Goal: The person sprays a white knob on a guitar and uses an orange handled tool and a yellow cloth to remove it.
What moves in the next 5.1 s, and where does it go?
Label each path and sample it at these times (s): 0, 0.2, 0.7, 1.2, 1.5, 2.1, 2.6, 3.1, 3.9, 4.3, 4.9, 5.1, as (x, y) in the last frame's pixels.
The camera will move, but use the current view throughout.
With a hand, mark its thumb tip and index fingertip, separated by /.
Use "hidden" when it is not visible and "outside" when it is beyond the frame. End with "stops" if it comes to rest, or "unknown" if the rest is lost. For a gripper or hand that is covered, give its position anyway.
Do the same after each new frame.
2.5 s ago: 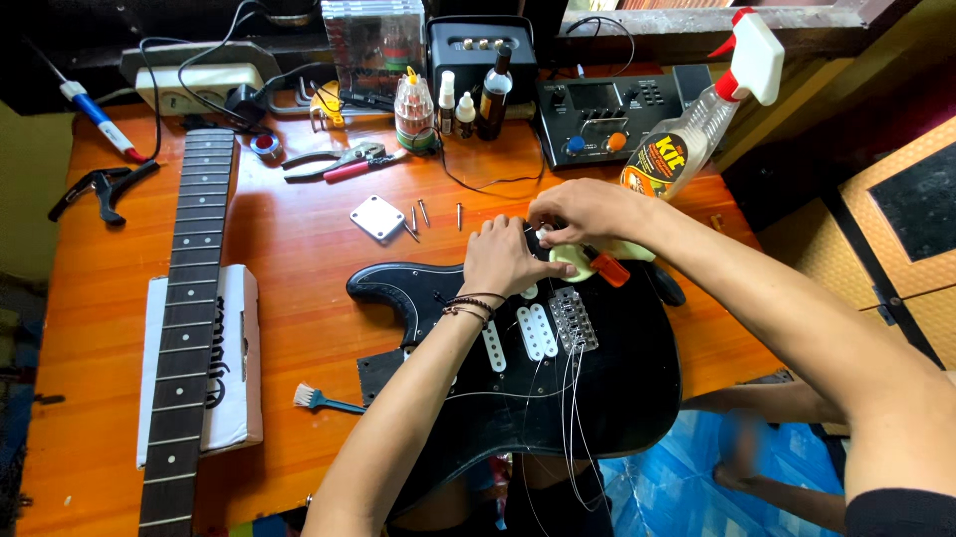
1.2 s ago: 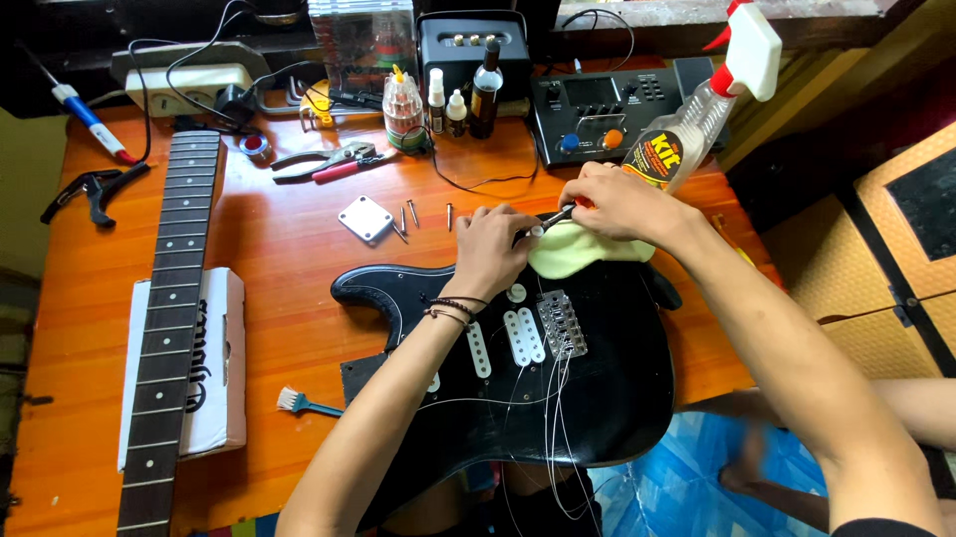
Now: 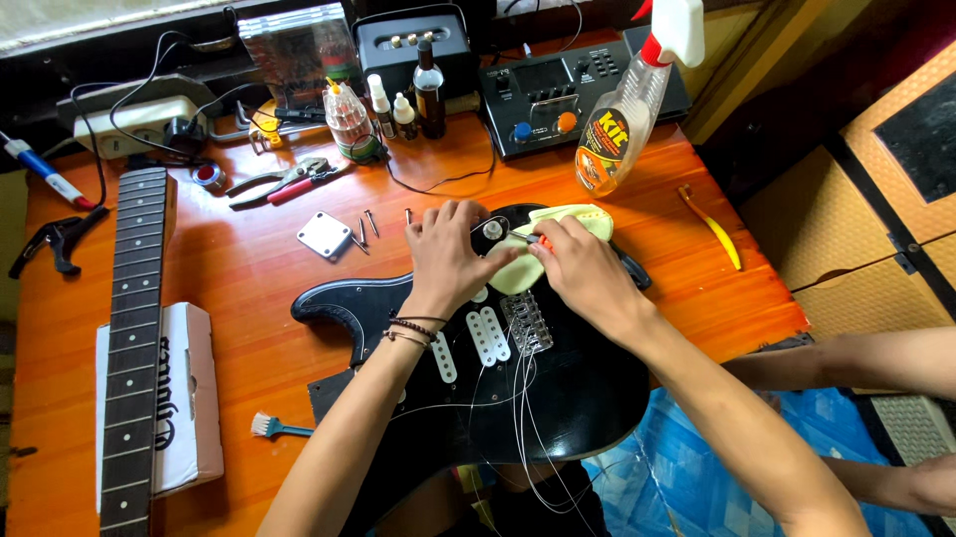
orange-handled screwdriver: (539, 242) (542, 251) (529, 245) (528, 250) (525, 247) (520, 246) (541, 247) (534, 249) (537, 259) (547, 247) (542, 244) (540, 243)
right hand: (531, 247)/(531, 234) (530, 255)/(529, 240) (524, 252)/(526, 241) (525, 254)/(528, 251) (523, 248)/(528, 247) (518, 256)/(528, 249) (534, 262)/(533, 241) (532, 260)/(524, 249) (523, 269)/(527, 244) (540, 257)/(538, 244) (555, 237)/(559, 260) (551, 235)/(549, 257)

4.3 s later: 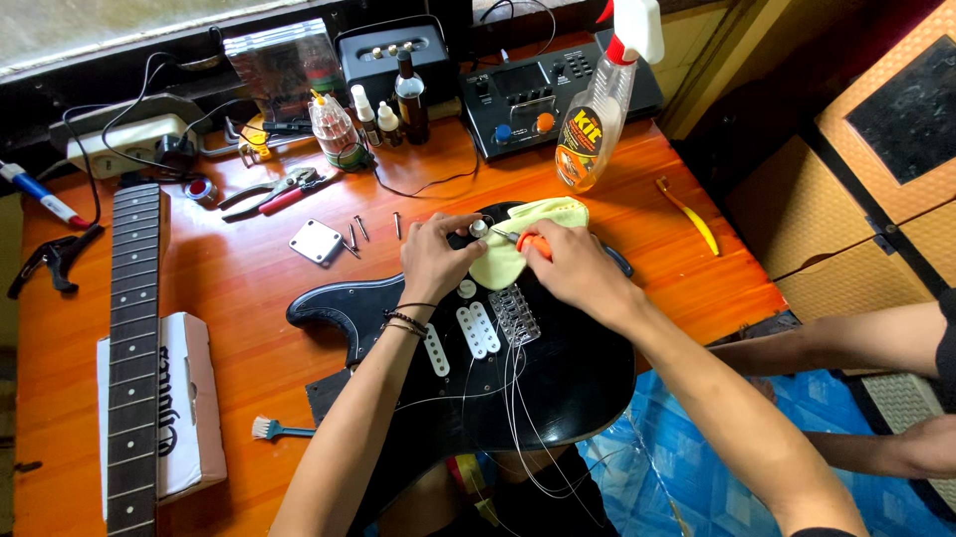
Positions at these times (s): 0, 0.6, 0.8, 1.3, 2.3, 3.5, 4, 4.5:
orange-handled screwdriver: (530, 243) (526, 242) (524, 241) (517, 242) (512, 246) (518, 252) (514, 253) (561, 230)
right hand: (523, 253)/(522, 241) (537, 234)/(543, 256) (534, 233)/(533, 254) (523, 236)/(531, 259) (520, 233)/(539, 246) (512, 257)/(534, 247) (511, 258)/(531, 247) (537, 237)/(560, 239)

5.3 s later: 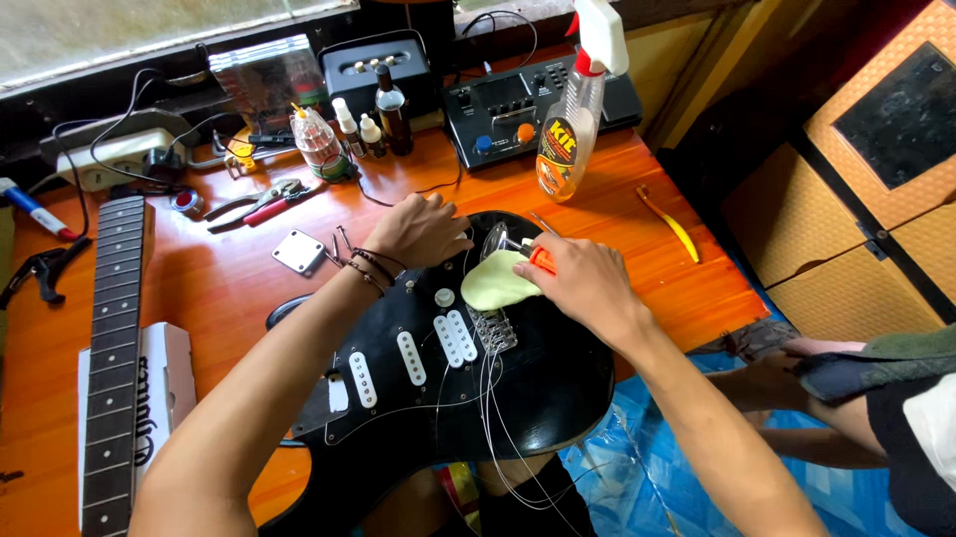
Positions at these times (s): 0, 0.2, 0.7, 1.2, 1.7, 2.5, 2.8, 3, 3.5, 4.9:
orange-handled screwdriver: (539, 258) (523, 265) (513, 296) stops
yellow cloth: (503, 279) (493, 285) (482, 278) (449, 288) stops
left hand: (468, 247)/(457, 226) (469, 247)/(451, 230) (437, 214)/(427, 223) (419, 226)/(422, 227) (405, 222)/(415, 234) (403, 227)/(414, 237) (404, 227)/(413, 237) (408, 228)/(415, 238) (418, 234)/(423, 237) (423, 234)/(436, 235)
right hand: (522, 269)/(531, 254) (509, 274)/(513, 256) (495, 275)/(503, 255) (431, 240)/(470, 227) (441, 238)/(469, 246) (427, 239)/(460, 229) (443, 234)/(473, 228) (439, 235)/(473, 226) (430, 228)/(469, 247) (453, 256)/(456, 240)

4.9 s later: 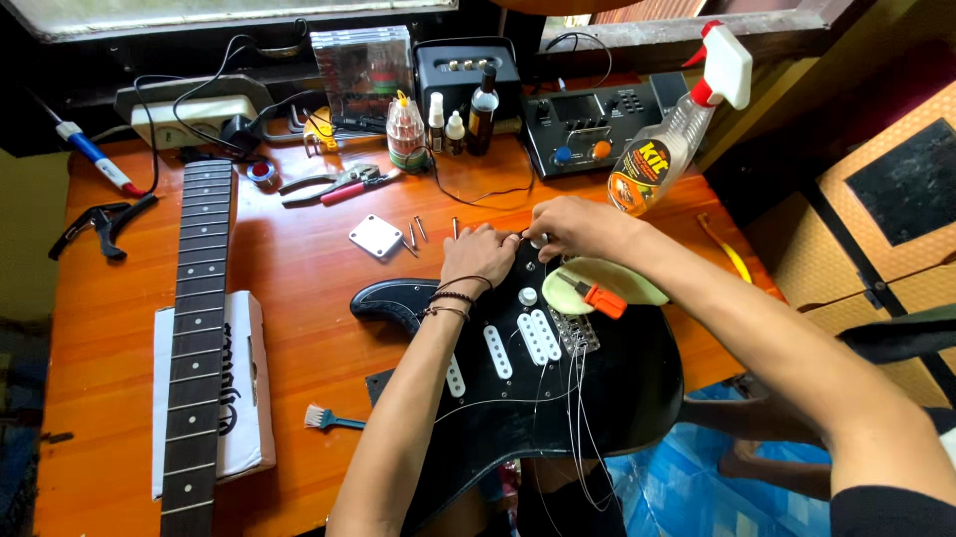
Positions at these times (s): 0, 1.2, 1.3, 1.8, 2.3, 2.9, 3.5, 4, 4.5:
orange-handled screwdriver: (600, 298) (600, 298) (600, 298) (591, 273) (581, 269) (570, 269) (580, 276) (571, 273) (571, 276)
yellow cloth: (603, 285) (603, 285) (603, 285) (607, 279) (618, 270) stops
left hand: (515, 235)/(518, 238) (517, 239)/(519, 230) (517, 241)/(523, 217) (538, 241)/(544, 235) (544, 242)/(543, 229) (553, 244)/(538, 232) (552, 243)/(536, 233) stops
right hand: (541, 260)/(546, 245) (574, 243)/(584, 239) (593, 278)/(607, 268) (592, 280)/(599, 281) (584, 279)/(589, 262) (570, 279)/(579, 262) (577, 289)/(603, 279) (573, 287)/(593, 281) (574, 288)/(593, 281)

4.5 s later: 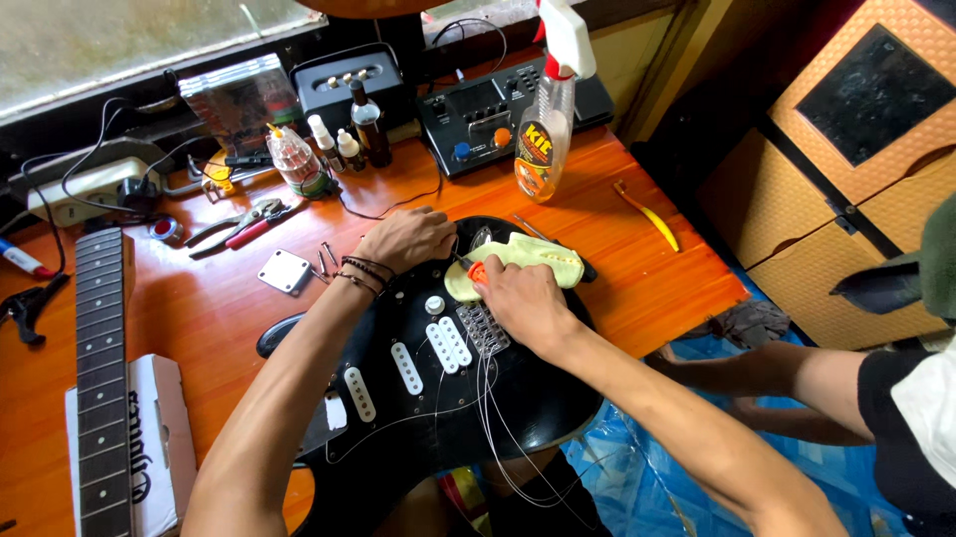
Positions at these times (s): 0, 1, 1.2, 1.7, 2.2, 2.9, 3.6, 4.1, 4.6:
left hand: (453, 238)/(437, 237) (461, 237)/(427, 243) (460, 232)/(426, 246) (454, 231)/(428, 241) (446, 254)/(451, 242) (443, 252)/(450, 236) (454, 248)/(443, 238) (448, 249)/(433, 241) (448, 257)/(449, 237)

